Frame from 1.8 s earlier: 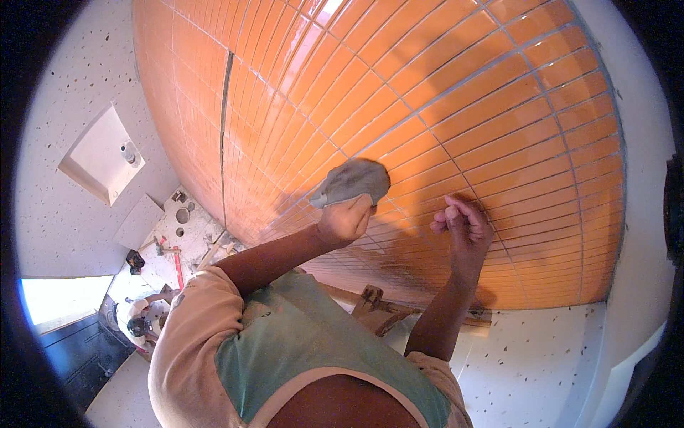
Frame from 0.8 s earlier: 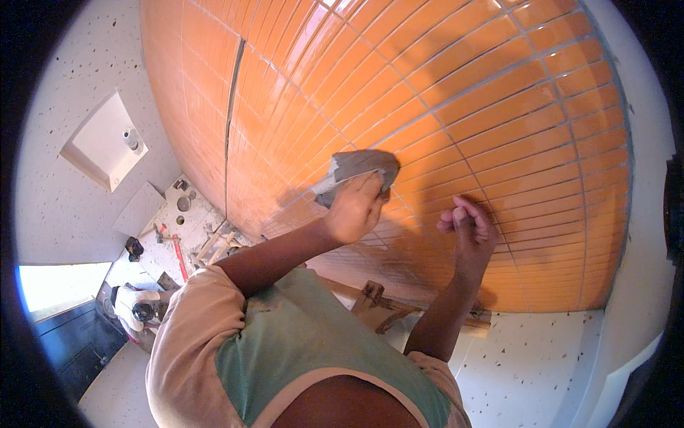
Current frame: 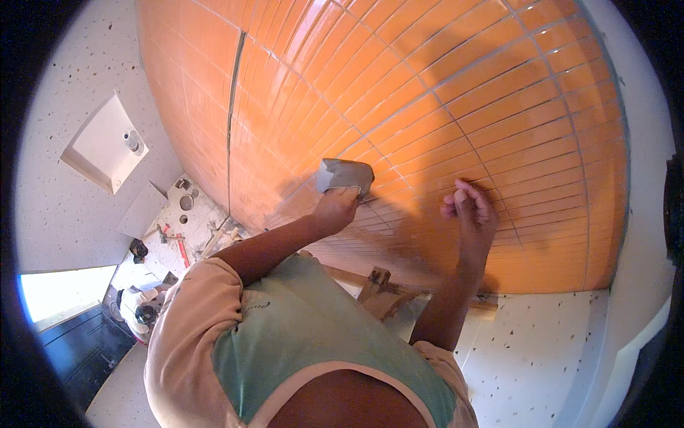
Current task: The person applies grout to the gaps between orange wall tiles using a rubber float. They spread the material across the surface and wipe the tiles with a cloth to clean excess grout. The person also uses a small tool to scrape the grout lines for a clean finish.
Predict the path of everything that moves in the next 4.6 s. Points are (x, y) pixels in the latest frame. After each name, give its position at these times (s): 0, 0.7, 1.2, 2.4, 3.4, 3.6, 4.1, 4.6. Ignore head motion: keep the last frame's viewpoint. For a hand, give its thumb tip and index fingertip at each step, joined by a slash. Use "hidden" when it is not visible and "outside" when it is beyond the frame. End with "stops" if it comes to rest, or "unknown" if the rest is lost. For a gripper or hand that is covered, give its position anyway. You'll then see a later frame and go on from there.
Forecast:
gray cloth rag: (345, 175) (336, 181) (404, 174) (371, 212) (372, 199) (361, 191) stops
small metal scraper: hidden hidden hidden hidden (413, 261) (399, 227) (397, 217) (390, 229)
left hand: (359, 201)/(358, 197) (346, 202)/(346, 199) (423, 203)/(424, 183) (386, 227)/(387, 213) (374, 217)/(382, 207) (368, 211)/(374, 199) (366, 214)/(374, 201) (367, 208)/(375, 195)
right hand: (460, 194)/(457, 186) (461, 201)/(459, 193) (505, 228)/(507, 219) (372, 325)/(371, 325) (387, 287)/(401, 275) (380, 250)/(385, 244) (377, 234)/(384, 234) (369, 248)/(373, 253)

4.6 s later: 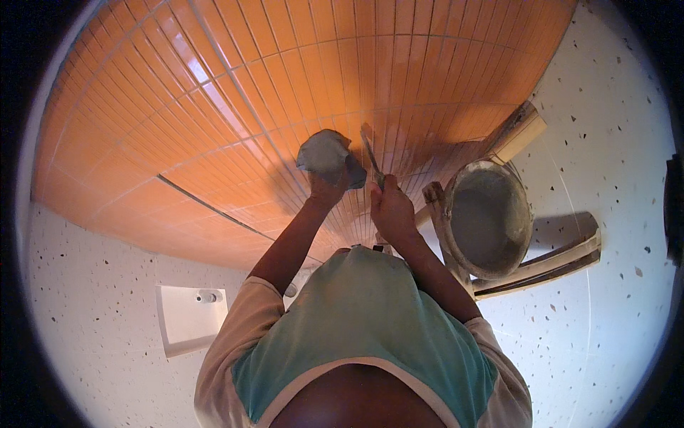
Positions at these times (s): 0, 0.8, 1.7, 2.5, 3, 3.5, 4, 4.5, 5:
gray cloth rag: (327, 156) (328, 157) (327, 155) (335, 131) (351, 135) (349, 141) (353, 129) (284, 89) (247, 144)
small metal scraper: (373, 158) (363, 138) (362, 137) (393, 136) (415, 140) (413, 142) (413, 144) (412, 137) (408, 128)
left hand: (347, 164)/(342, 150) (349, 166)/(346, 150) (348, 165)/(340, 152) (362, 151)/(355, 134) (367, 141)/(355, 123) (365, 155)/(350, 133) (371, 143)/(364, 115) (321, 84)/(302, 59) (271, 123)/(247, 114)
right hand: (374, 189)/(384, 187) (364, 168)/(376, 164) (361, 167)/(375, 168) (383, 172)/(396, 167) (404, 173)/(413, 166) (404, 174)/(415, 163) (404, 174)/(413, 170) (403, 174)/(409, 165) (399, 162)/(404, 157)

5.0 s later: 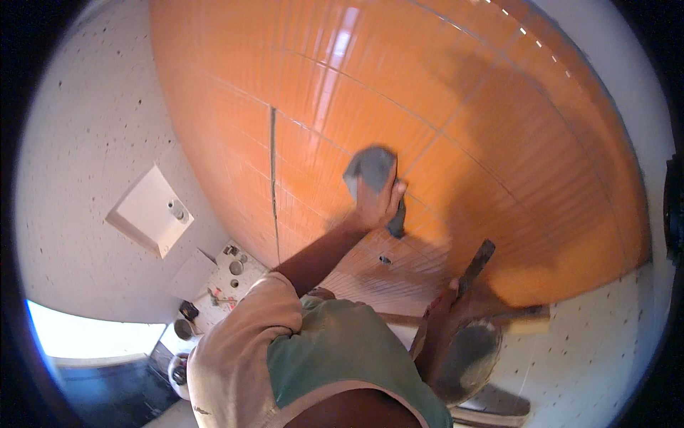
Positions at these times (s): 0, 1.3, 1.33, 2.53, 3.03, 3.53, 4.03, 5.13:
gray cloth rag: (372, 173) (286, 66) (289, 54) (228, 119) (224, 128) (227, 107) (312, 209) (472, 144)
small metal scraper: (476, 267) (430, 224) (429, 223) (499, 186) (496, 173) (480, 181) (465, 188) (220, 108)
left hand: (404, 180)/(393, 153) (299, 33)/(291, 14) (307, 21)/(300, 2) (217, 100)/(219, 103) (210, 108)/(209, 105) (216, 87)/(210, 80) (341, 196)/(345, 194) (227, 121)/(224, 122)
right hand: (452, 285)/(453, 281) (414, 251)/(416, 253) (412, 250)/(415, 253) (464, 175)/(458, 162) (477, 193)/(455, 205) (471, 201)/(445, 212) (397, 218)/(397, 208) (483, 134)/(507, 121)

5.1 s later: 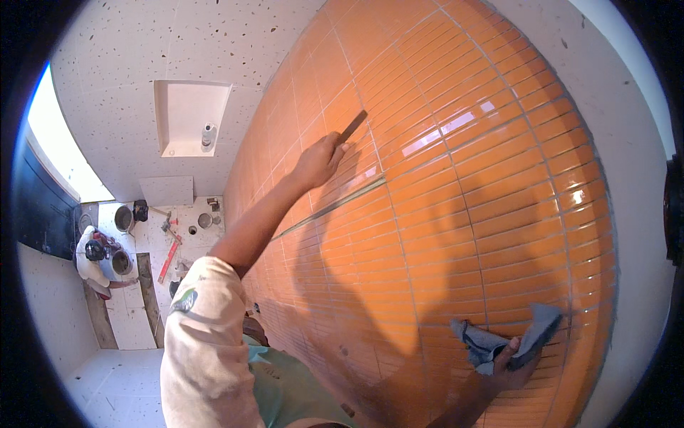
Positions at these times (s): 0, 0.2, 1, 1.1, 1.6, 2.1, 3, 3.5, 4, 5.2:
gray cloth rag: (504, 340) (504, 344) (504, 347) (506, 347) (514, 345) (527, 326) (496, 338) outside hidden (400, 79)
small metal scraper: (351, 127) (361, 122) (354, 126) (353, 125) (351, 125) (404, 88) (421, 289) outside hidden hidden
left hand: (345, 146)/(339, 141) (350, 136)/(342, 133) (342, 140)/(335, 137) (342, 139)/(334, 137) (341, 139)/(336, 137) (398, 107)/(390, 109) (411, 300)/(412, 307) outside outside (427, 87)/(418, 86)
right hand: (519, 342)/(537, 340) (518, 348)/(536, 344) (520, 349)/(539, 346) (520, 350)/(538, 350) (529, 343)/(546, 343) (541, 331)/(553, 330) (502, 335)/(521, 320) outside outside (495, 420)/(519, 419)

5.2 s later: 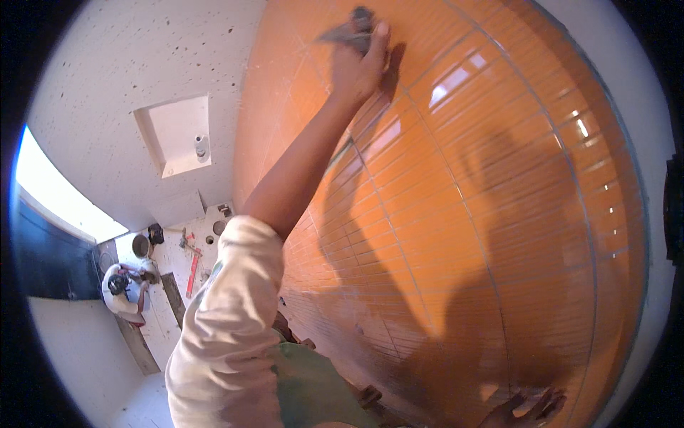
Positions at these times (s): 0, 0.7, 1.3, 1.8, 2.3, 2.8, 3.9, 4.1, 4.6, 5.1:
gray cloth rag: (354, 30) (341, 13) (402, 44) (291, 132) (288, 123) (342, 35) (289, 153) (365, 61) (281, 84) outside
left hand: (382, 29)/(378, 33) (344, 9)/(342, 11) (403, 68)/(398, 38) (300, 135)/(295, 132) (296, 131)/(292, 130) (350, 51)/(340, 42) (298, 157)/(298, 158) (368, 81)/(357, 56) (290, 80)/(287, 80) outside
right hand: (527, 395)/(554, 392) (512, 376)/(551, 381) (510, 375)/(546, 383) (518, 376)/(550, 385) (514, 378)/(540, 386) (515, 378)/(545, 387) (540, 391)/(567, 400) (536, 389)/(563, 398) (526, 375)/(556, 382) (526, 378)/(554, 379)

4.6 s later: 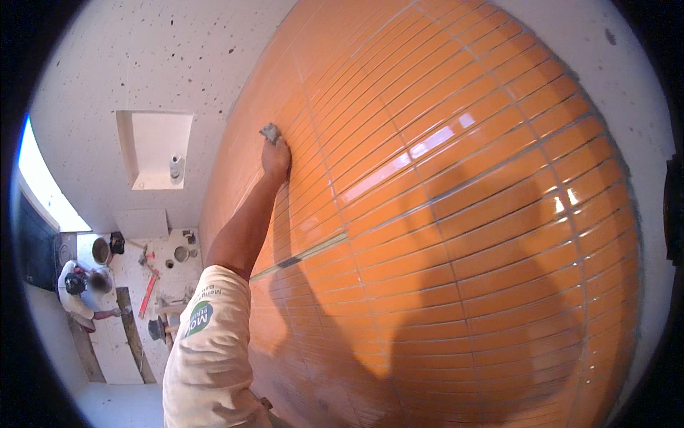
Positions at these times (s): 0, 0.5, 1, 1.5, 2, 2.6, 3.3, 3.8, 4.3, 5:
gray cloth rag: (271, 134) (360, 23) (471, 44) (592, 281) (319, 172) (318, 118) (337, 261) (345, 365) (406, 388) outside
left hand: (283, 133)/(279, 130) (380, 33)/(367, 28) (465, 73)/(456, 53) (561, 289)/(606, 252) (338, 185)/(331, 166) (327, 134)/(320, 123) (352, 277)/(349, 246) (348, 372)/(350, 352) (398, 395)/(417, 381) outside

